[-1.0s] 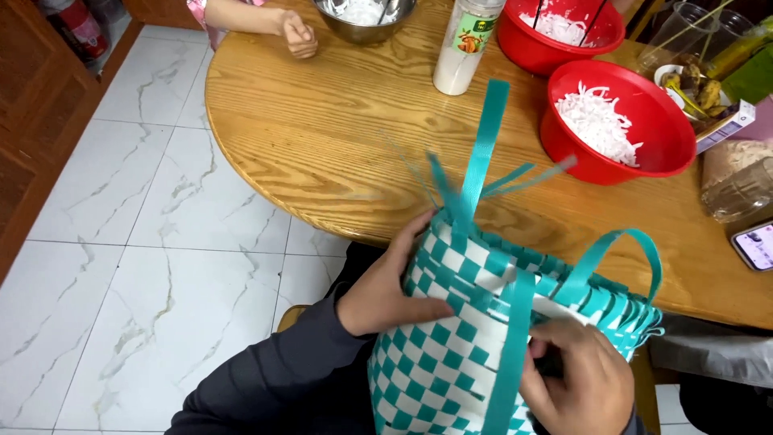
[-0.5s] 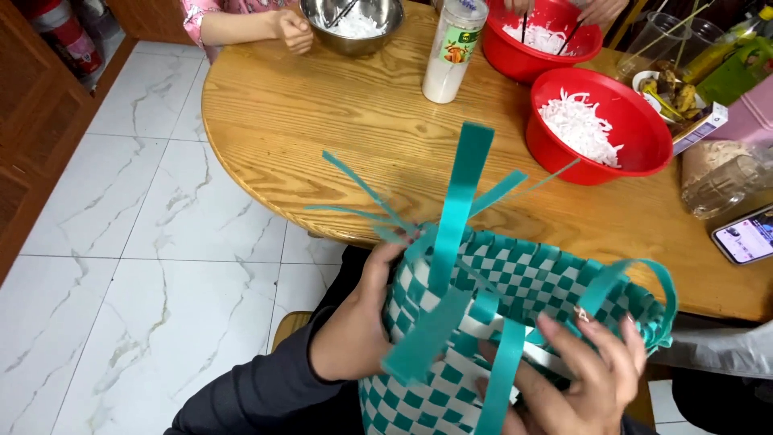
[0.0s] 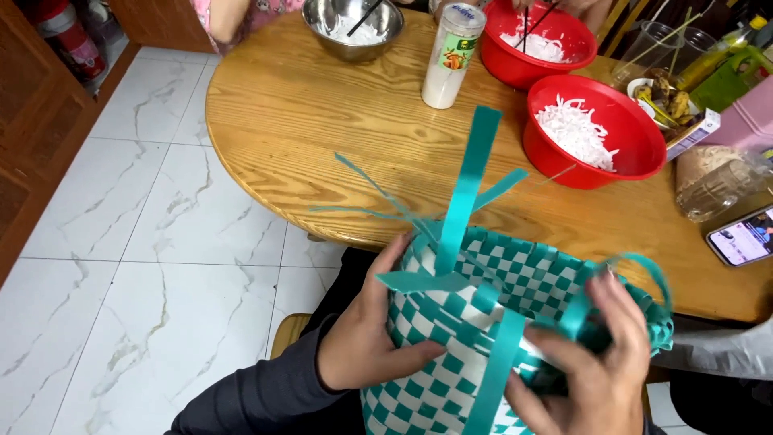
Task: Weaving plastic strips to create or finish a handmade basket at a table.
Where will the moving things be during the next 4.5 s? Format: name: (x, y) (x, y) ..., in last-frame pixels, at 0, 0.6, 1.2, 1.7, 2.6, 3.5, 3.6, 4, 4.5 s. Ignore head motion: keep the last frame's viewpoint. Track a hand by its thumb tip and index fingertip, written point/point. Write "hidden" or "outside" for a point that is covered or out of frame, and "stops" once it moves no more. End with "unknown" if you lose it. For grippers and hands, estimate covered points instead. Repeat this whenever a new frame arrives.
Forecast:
left hand: (441, 349)/(401, 238) (446, 355)/(458, 316) (453, 371)/(448, 324) (470, 387)/(468, 303) (466, 379)/(444, 319) (464, 377)/(465, 307) (468, 378)/(468, 304) (438, 336)/(447, 284) (447, 326)/(442, 308)
right hand: (507, 370)/(532, 332) (509, 372)/(533, 358) (515, 354)/(532, 350) (510, 358)/(534, 366) (472, 353)/(498, 358) (493, 363)/(500, 339) (494, 363)/(499, 328) (565, 339)/(597, 309) (563, 323)/(547, 307)

